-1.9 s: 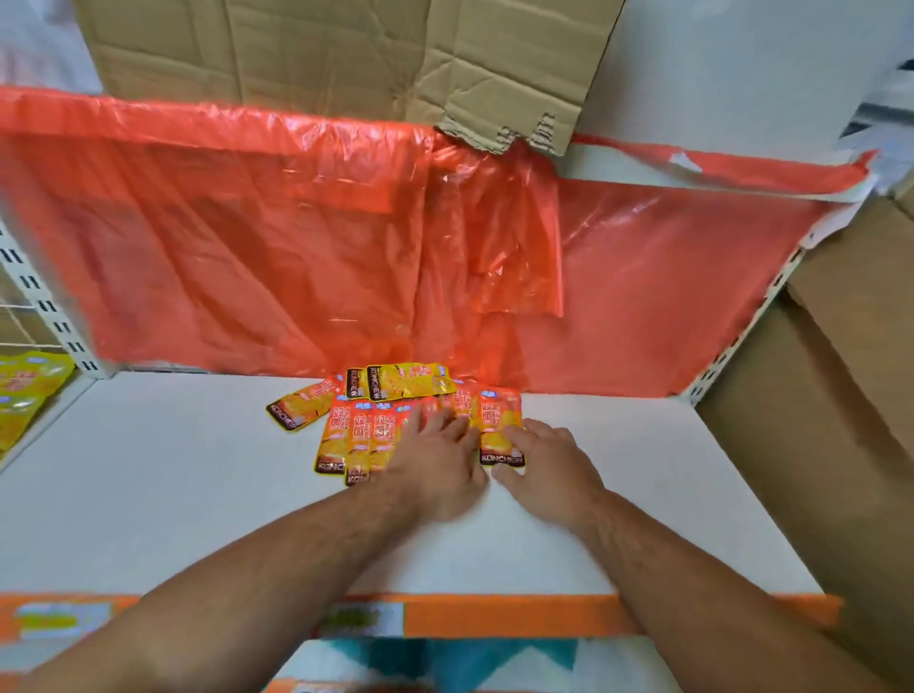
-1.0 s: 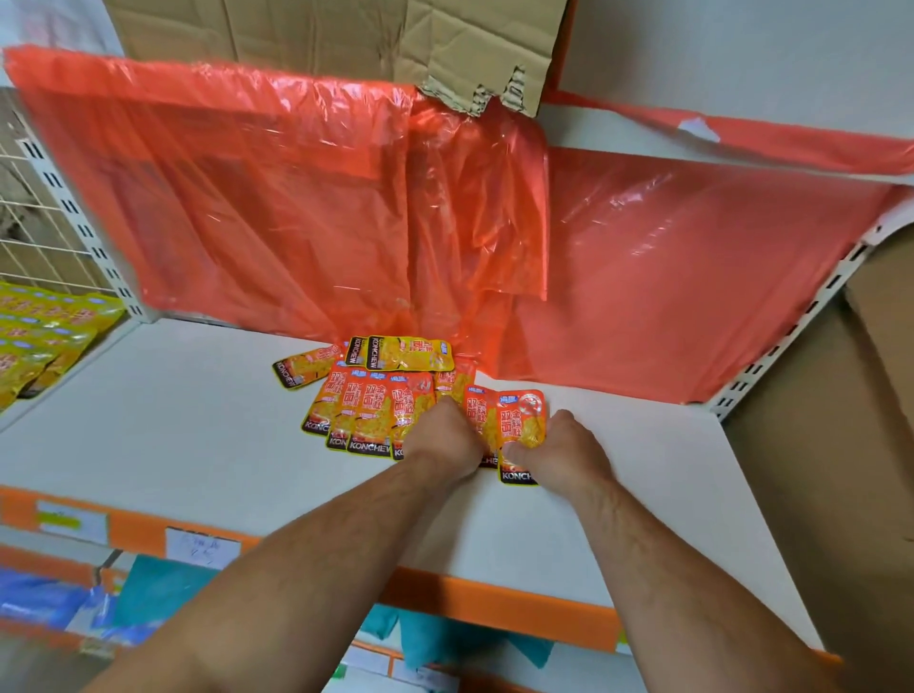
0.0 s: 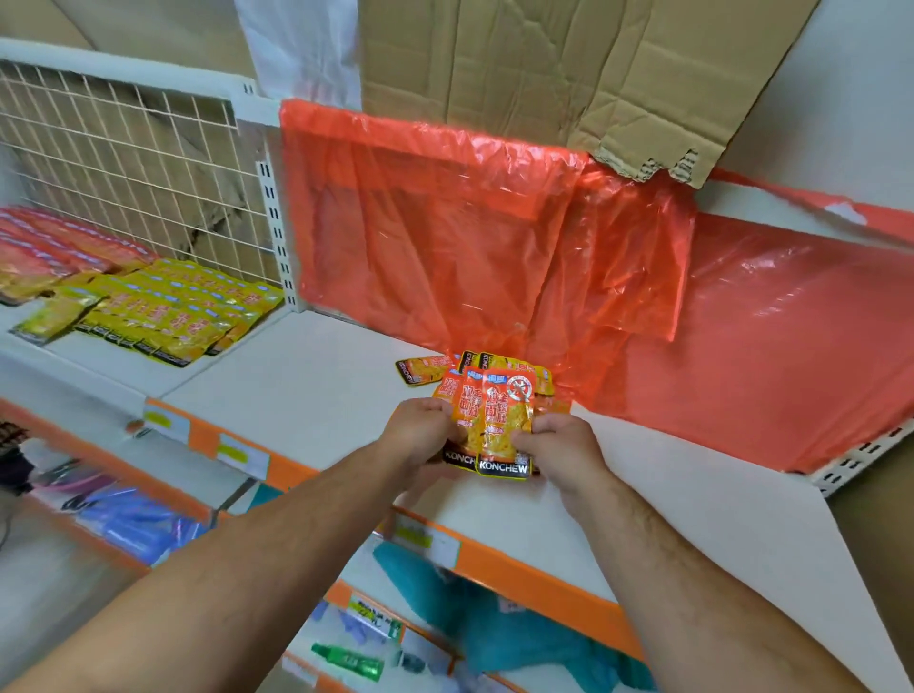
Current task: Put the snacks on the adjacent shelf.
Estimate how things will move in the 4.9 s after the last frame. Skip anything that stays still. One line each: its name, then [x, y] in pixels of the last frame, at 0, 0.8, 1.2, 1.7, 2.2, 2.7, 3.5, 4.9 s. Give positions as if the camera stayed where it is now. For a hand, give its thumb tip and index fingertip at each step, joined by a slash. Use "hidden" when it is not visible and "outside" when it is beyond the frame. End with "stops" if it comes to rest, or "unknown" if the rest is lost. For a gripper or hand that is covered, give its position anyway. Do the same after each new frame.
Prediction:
red-orange snack pack: [506, 423] [72, 405] outside outside outside outside outside outside
red-orange snack pack: [466, 419] [40, 417] outside outside outside outside outside outside
left hand: [463, 442]/[456, 430] outside outside outside outside outside outside outside
right hand: [512, 441]/[534, 443] [80, 420]/[78, 416] outside outside outside outside outside outside

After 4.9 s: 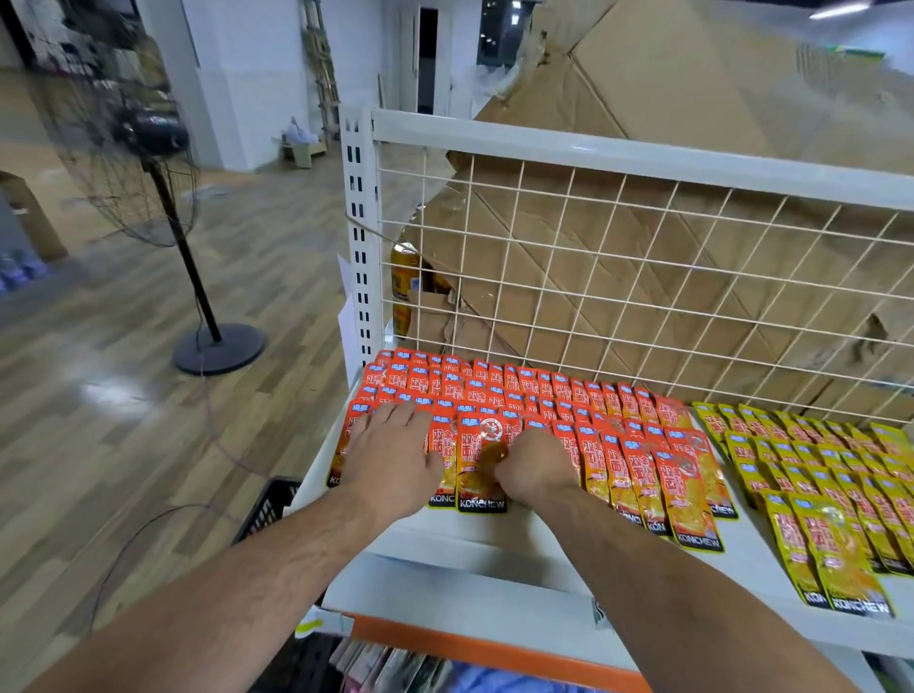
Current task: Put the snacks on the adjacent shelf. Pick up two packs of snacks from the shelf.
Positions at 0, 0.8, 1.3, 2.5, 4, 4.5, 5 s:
red-orange snack pack: [483, 460] [457, 457] stops
left hand: [442, 441]/[433, 405] [575, 489]/[567, 438] [877, 611]/[844, 535] outside outside outside outside
right hand: [504, 464]/[512, 471] [588, 512]/[612, 455] [893, 634]/outside outside outside outside outside

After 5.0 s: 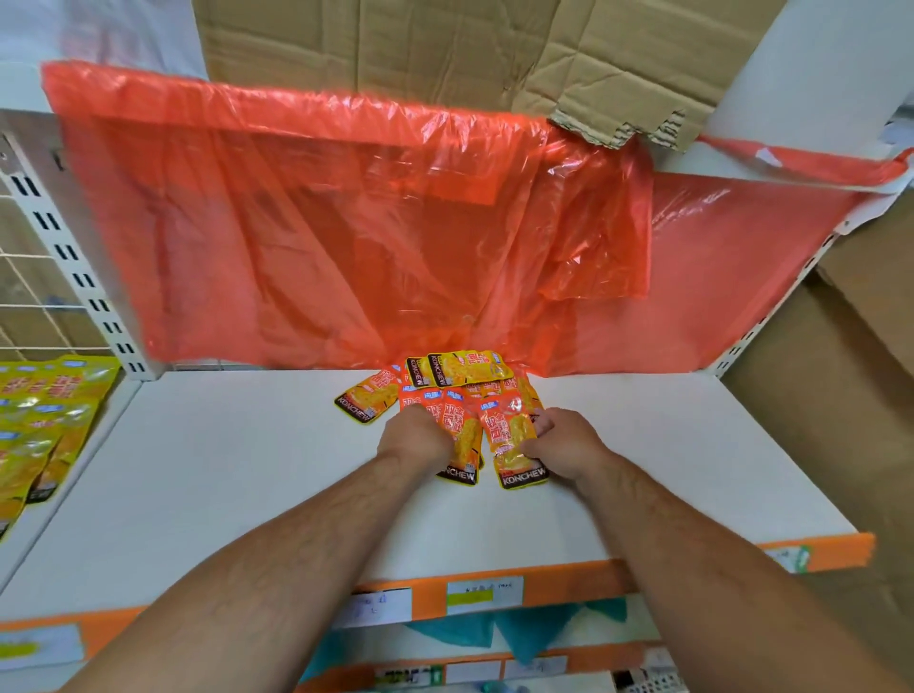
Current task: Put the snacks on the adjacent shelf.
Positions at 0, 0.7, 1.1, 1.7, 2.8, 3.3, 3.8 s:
red-orange snack pack: [513, 443] [490, 462] [454, 522] outside outside outside outside
red-orange snack pack: [461, 440] [415, 469] [379, 617] outside hidden outside outside
left hand: [437, 439]/[434, 436] [405, 445]/[405, 436] [346, 542]/[345, 535] outside outside outside outside
right hand: [529, 452]/[540, 443] [505, 469]/[527, 456] [460, 505]/[472, 481] [147, 657]/[141, 649] outside outside outside

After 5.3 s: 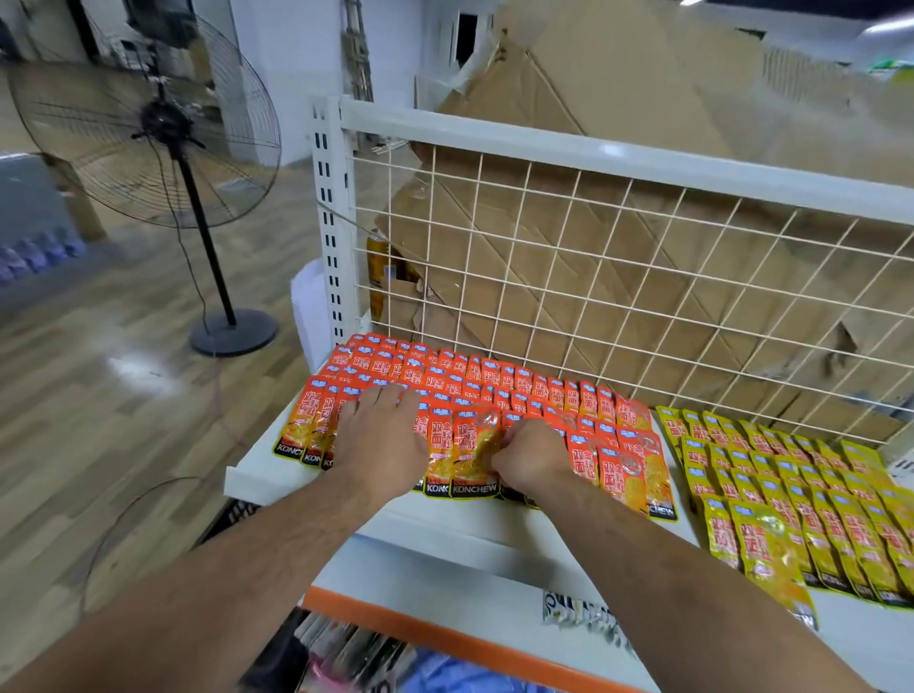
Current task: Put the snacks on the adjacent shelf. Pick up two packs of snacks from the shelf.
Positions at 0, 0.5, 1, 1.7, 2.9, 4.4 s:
red-orange snack pack: [476, 450] [475, 457] [490, 464] stops
left hand: [422, 424]/[418, 387] [431, 432]/[427, 396] [514, 459]/[514, 415] outside/[870, 579] outside outside
right hand: [492, 460]/[496, 463] [499, 461]/[503, 458] [521, 481]/[539, 428] outside outside outside

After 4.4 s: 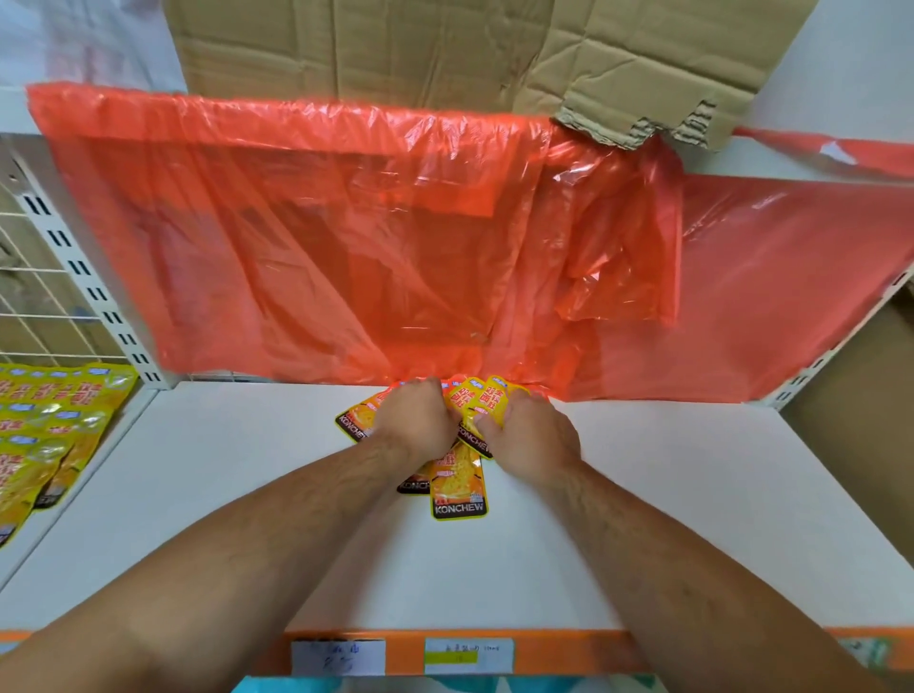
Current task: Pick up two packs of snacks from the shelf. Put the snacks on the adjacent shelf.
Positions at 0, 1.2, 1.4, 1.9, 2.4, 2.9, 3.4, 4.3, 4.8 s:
yellow snack pack: [486, 412] [417, 416] [355, 433] [86, 565] outside outside [1, 481] [3, 493] [17, 499]
yellow snack pack: [460, 396] [367, 420] [295, 443] outside outside outside outside outside outside
left hand: [450, 403]/[434, 399] [352, 450]/[343, 441] [266, 483]/[248, 478] outside outside outside outside outside outside
right hand: [479, 413]/[511, 407] [409, 450]/[426, 450] [343, 468]/[365, 471] outside outside outside outside outside outside

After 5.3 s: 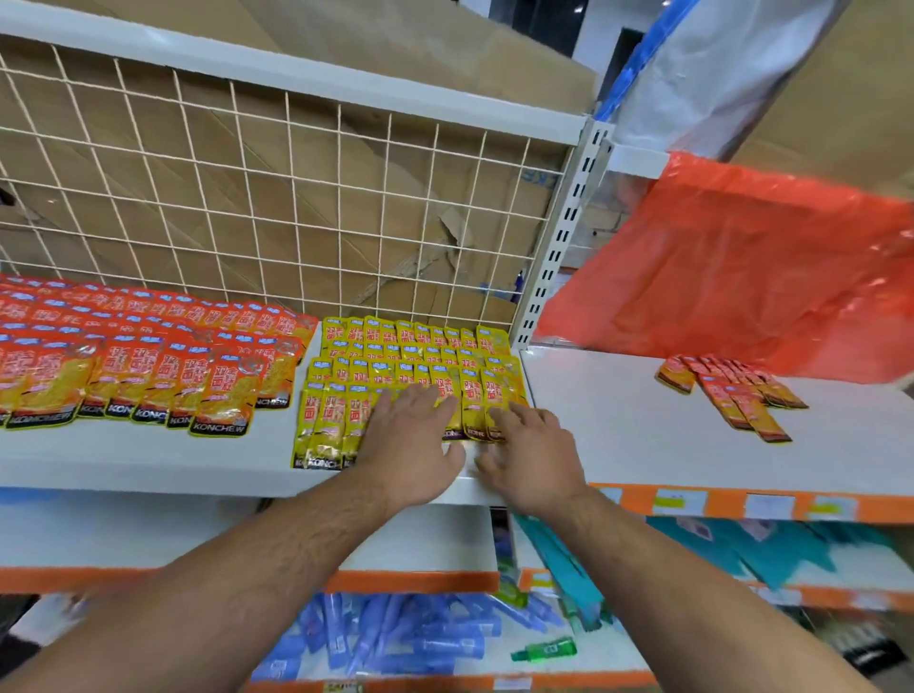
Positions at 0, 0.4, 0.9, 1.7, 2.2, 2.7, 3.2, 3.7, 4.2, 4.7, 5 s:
red-orange snack pack: [758, 414] [758, 414] [758, 414] [758, 414] [758, 423] [770, 426] [775, 427] [777, 422] [679, 465] [493, 511] [352, 491]
red-orange snack pack: [727, 404] [727, 404] [727, 404] [727, 404] [717, 422] [717, 426] [722, 422] [713, 418] [605, 472] [413, 541] [277, 532]
left hand: [463, 440]/[458, 391] [600, 466]/[588, 418] [801, 501]/[773, 450] [777, 422]/[748, 392] [763, 428]/[739, 426] [762, 438]/[744, 429] [755, 437]/[759, 432] [750, 446]/[756, 435] [631, 511]/[643, 511] [438, 599]/[435, 607] [285, 579]/[278, 589]
right hand: [483, 453]/[493, 409] [625, 479]/[636, 432] [822, 511]/[818, 465] [782, 425]/[775, 403] [781, 438]/[783, 423] [795, 446]/[792, 430] [793, 433]/[823, 432] [800, 433]/[838, 431] [709, 483]/[743, 479] [521, 535]/[552, 509] [373, 499]/[410, 475]

